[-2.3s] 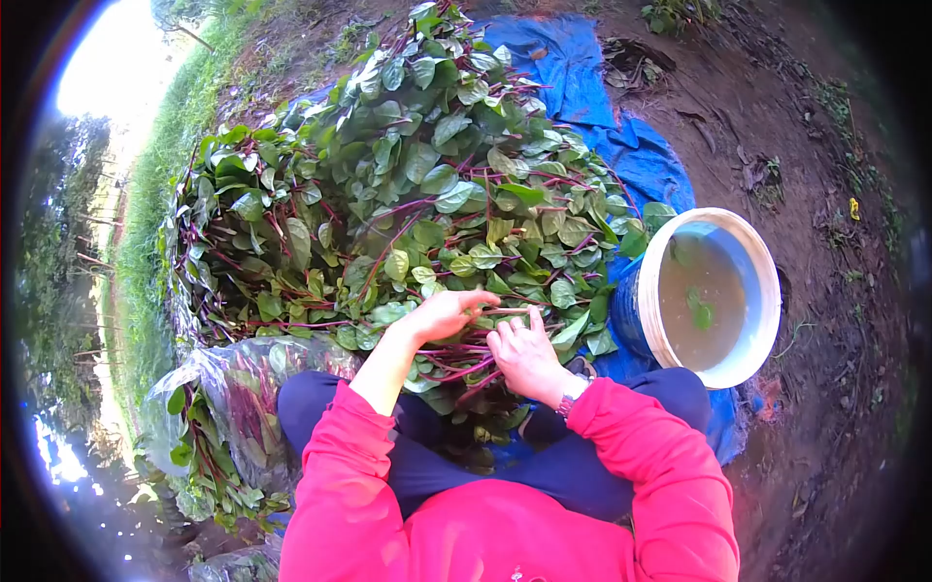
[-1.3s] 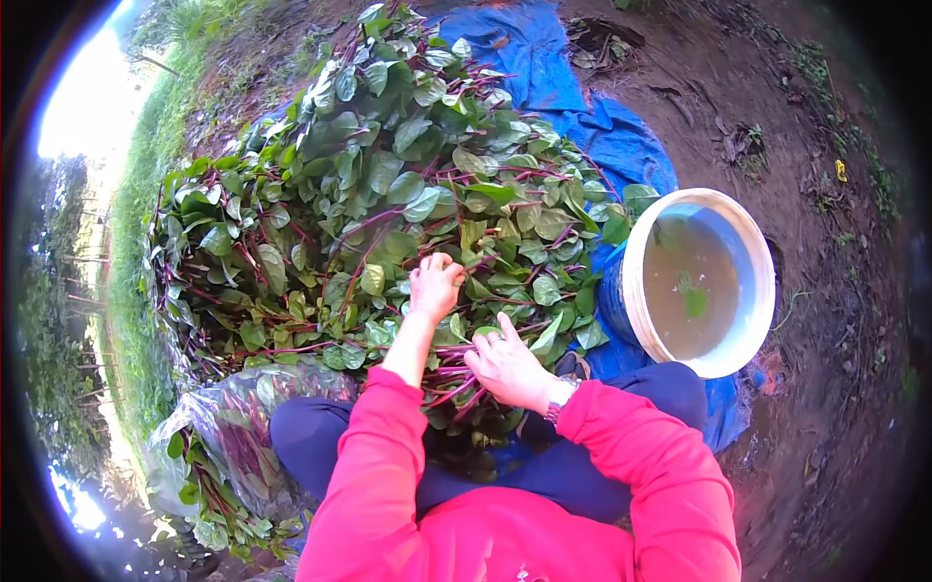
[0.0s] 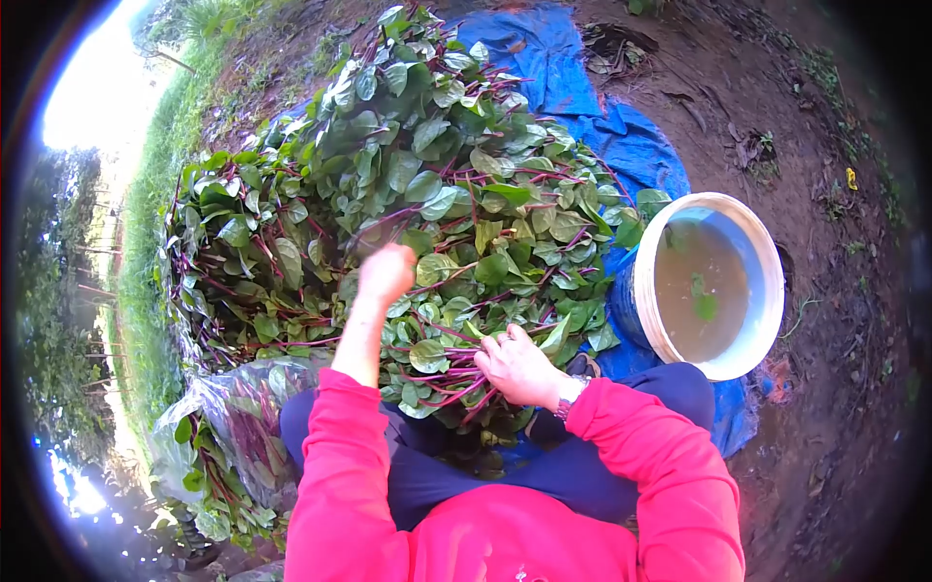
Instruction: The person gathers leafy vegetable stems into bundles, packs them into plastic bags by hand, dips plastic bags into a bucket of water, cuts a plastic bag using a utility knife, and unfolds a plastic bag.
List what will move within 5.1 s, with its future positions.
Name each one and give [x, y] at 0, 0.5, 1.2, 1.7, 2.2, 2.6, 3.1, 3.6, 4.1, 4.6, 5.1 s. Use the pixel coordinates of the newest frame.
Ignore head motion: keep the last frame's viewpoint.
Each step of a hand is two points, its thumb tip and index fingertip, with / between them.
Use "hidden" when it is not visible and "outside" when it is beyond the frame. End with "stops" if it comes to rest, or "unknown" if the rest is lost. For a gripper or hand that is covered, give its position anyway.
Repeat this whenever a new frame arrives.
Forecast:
bundle of red-stemmed leafy greens: [463, 375] [472, 375] [473, 371] [474, 370] [480, 363] [473, 358] [445, 367] [124, 497] [155, 576] [163, 514] [162, 507]
clear plastic bag of greens: [248, 422] [248, 422] [248, 422] [248, 422] [248, 422] [248, 422] [248, 422] [248, 422] [256, 421] [260, 441] [250, 439]
left hand: [405, 265]/[410, 261] [466, 292]/[467, 281] [441, 286]/[434, 281] [497, 327]/[503, 313] [483, 226]/[469, 216] [462, 197]/[464, 185] [484, 379]/[473, 286] [132, 463]/[92, 390] unknown
right hand: [499, 372]/[491, 359] [496, 369]/[491, 356] [501, 373]/[493, 358] [501, 366]/[493, 353] [503, 356]/[495, 343] [494, 348]/[491, 339] [481, 326]/[477, 304] unknown

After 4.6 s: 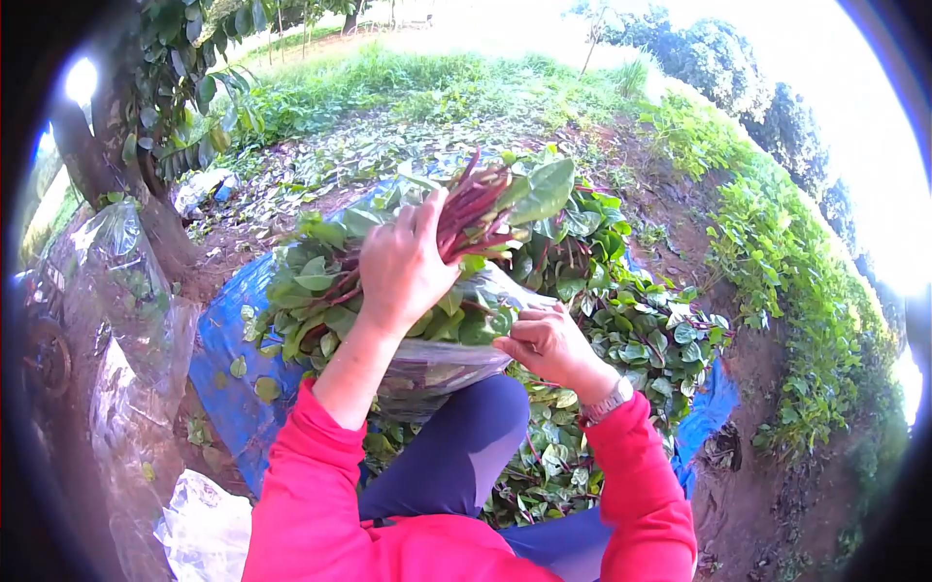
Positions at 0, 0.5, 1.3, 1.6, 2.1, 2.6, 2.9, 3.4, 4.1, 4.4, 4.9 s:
bundle of red-stemmed leafy greens: [415, 247] [420, 245] [399, 291] [382, 288] [396, 305] [453, 321] hidden hidden hidden hidden hidden
clear plastic bag of greens: [444, 342] [450, 335] [466, 307] [457, 325] [462, 319] [476, 327] [494, 341] stops
bundle of red-stemmed leafy greens: hidden hidden hidden hidden hidden hidden hidden [595, 424] [600, 449] [592, 472] [576, 484]
left hand: [454, 250]/[441, 190] [455, 265]/[435, 204] [485, 324]/[492, 295] [471, 340]/[494, 302] [489, 358]/[497, 307] [486, 282]/[485, 261] [660, 332]/[654, 325] [573, 424]/[583, 414] [583, 443]/[592, 441] [577, 482]/[580, 480] [525, 438]/[529, 434]
right hand: [498, 344]/[529, 347] [534, 291]/[515, 253] [556, 293]/[540, 259] [500, 348]/[500, 324] [410, 391]/[417, 385] [543, 418]/[561, 385] [575, 504]/[579, 495] [570, 521]/[571, 515] [594, 504]/[604, 494] [590, 499]/[603, 485] [578, 499]/[586, 503]

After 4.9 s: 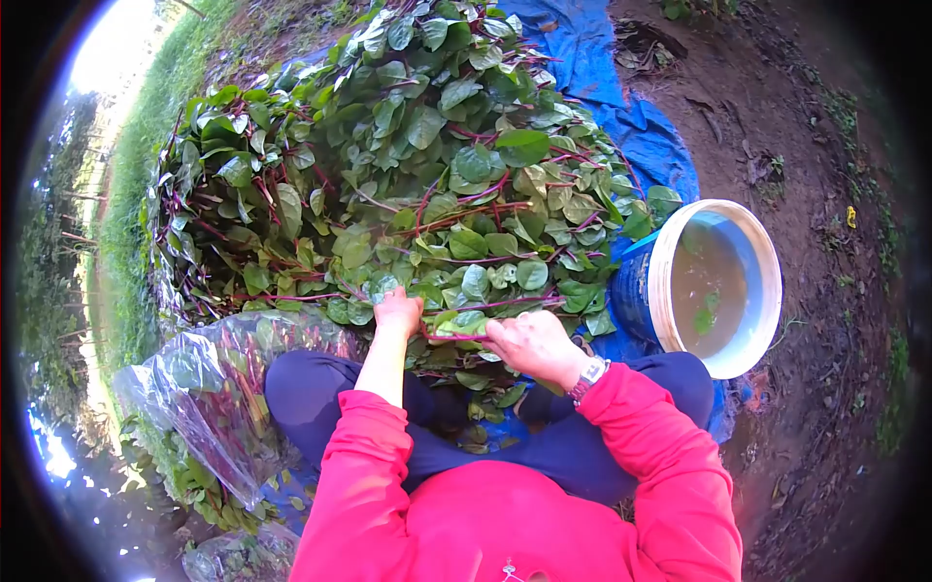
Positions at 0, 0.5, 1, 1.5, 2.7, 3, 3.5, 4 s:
bundle of red-stemmed leafy greens: [463, 335] [543, 168] [449, 296] [447, 336] [485, 350] [487, 320] [486, 332] [485, 319]
left hand: [411, 313]/[414, 301] [418, 327]/[421, 298] [333, 252]/[332, 237] [400, 277]/[399, 270] [502, 306]/[502, 296] [486, 285]/[490, 274] [484, 266]/[482, 258] [475, 303]/[476, 296]
right hand: [487, 344]/[503, 336] [578, 228]/[587, 231] [547, 314]/[539, 306] [513, 342]/[501, 333] [504, 354]/[507, 351] [504, 327]/[502, 309] [503, 336]/[502, 319] [509, 315]/[506, 298]

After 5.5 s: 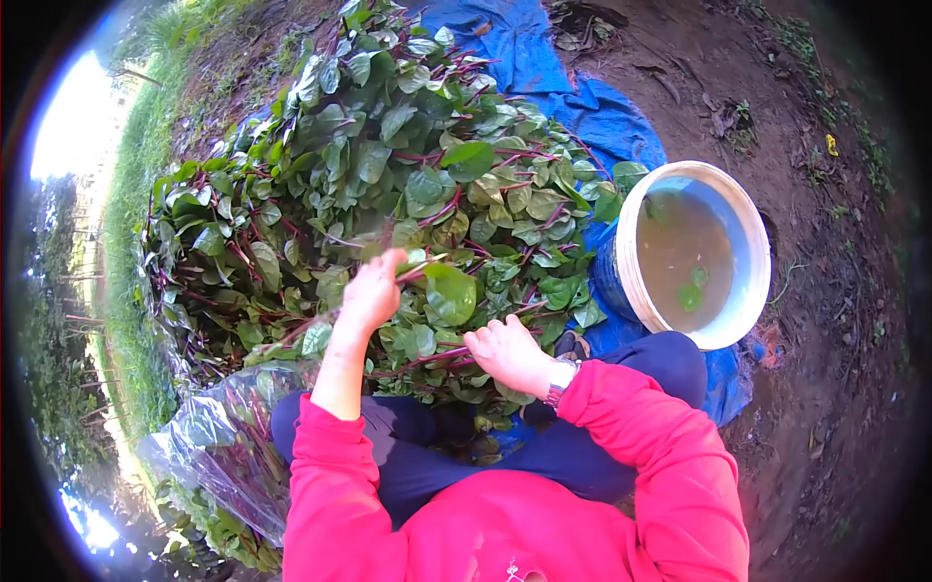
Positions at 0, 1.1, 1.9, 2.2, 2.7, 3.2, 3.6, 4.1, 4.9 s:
left hand: [390, 284]/[398, 259] [427, 258]/[450, 241] [451, 336]/[451, 332] [455, 289]/[452, 277] [375, 247]/[384, 237] [295, 238]/[305, 236] [391, 271]/[392, 254] [426, 313]/[428, 298] [448, 278]/[435, 263]
right hand: [484, 352]/[483, 346] [487, 345]/[479, 330] [473, 354]/[472, 345] [469, 356]/[464, 348] [477, 345]/[469, 337] [484, 345]/[474, 334] [478, 350]/[471, 343] [482, 347]/[472, 337] [481, 354]/[471, 345]

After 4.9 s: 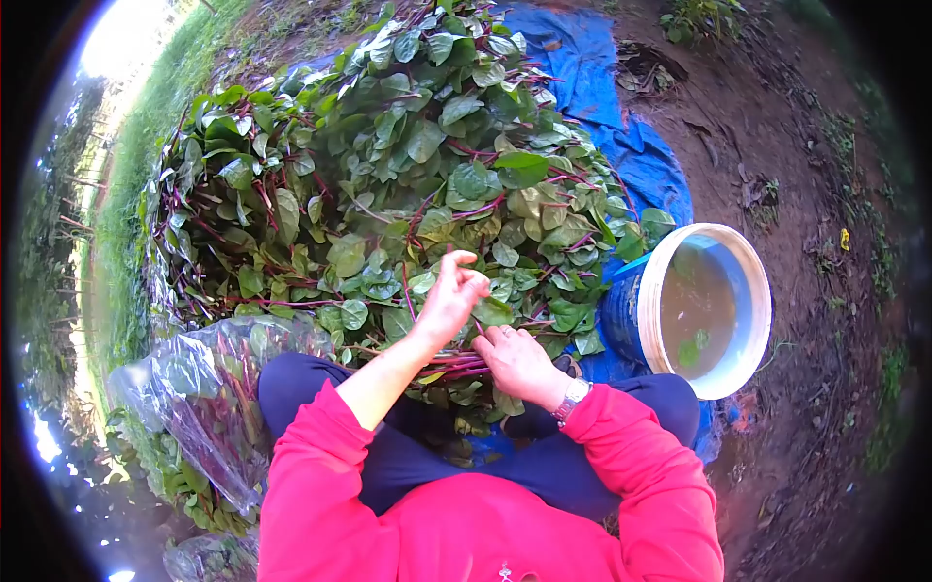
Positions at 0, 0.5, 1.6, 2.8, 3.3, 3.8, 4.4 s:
bundle of red-stemmed leafy greens: [463, 364] [467, 358] [485, 341] [471, 352] [478, 344] [474, 352] [487, 342]
left hand: [486, 276]/[473, 259] [468, 255]/[467, 242] [486, 246]/[489, 229] [466, 317]/[460, 307] [481, 315]/[487, 309] [504, 313]/[509, 304] [479, 245]/[474, 229]
right hand: [495, 358]/[488, 348] [495, 356]/[488, 344] [497, 335]/[488, 320] [500, 347]/[491, 328] [504, 326]/[491, 308] [495, 343]/[485, 325] [501, 332]/[499, 325]

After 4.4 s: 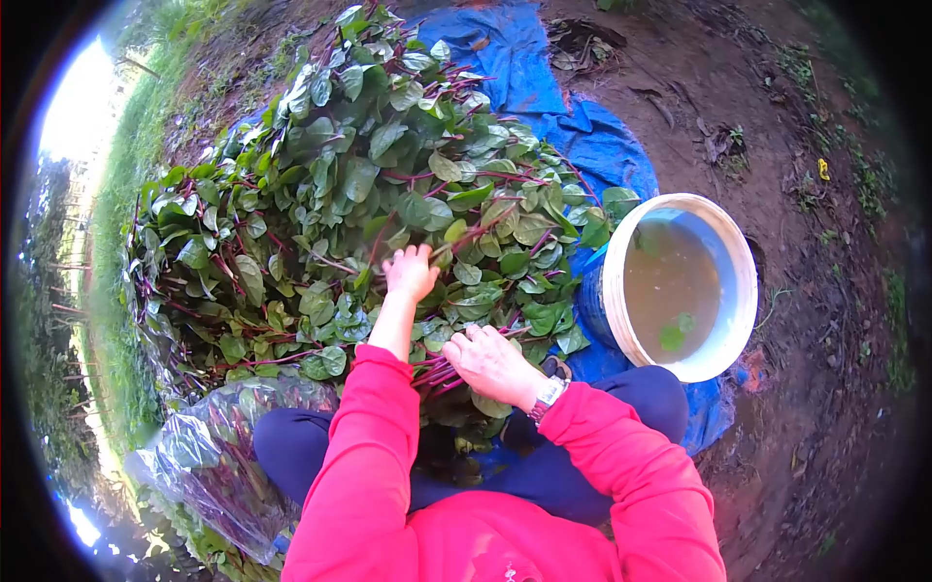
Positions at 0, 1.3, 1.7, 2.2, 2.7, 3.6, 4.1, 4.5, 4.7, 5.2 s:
bundle of red-stemmed leafy greens: [449, 371] [437, 388] [434, 405] [437, 394] [434, 399] [435, 393] [441, 388] [441, 387] [440, 389] [442, 381]
left hand: [434, 270]/[426, 254] [434, 340]/[440, 333] [455, 320]/[456, 315] [439, 290]/[448, 279] [440, 332]/[448, 325] [415, 381]/[424, 376] [387, 271]/[364, 254] [343, 313]/[350, 307] [391, 295]/[393, 295] [431, 348]/[438, 333]
right hand: [461, 358]/[458, 352] [457, 377]/[454, 365] [452, 394]/[452, 389] [460, 386]/[459, 375] [455, 387]/[455, 378] [461, 378]/[456, 365] [464, 374]/[460, 367] [466, 372]/[462, 365] [468, 375]/[464, 366] [458, 370]/[452, 358]

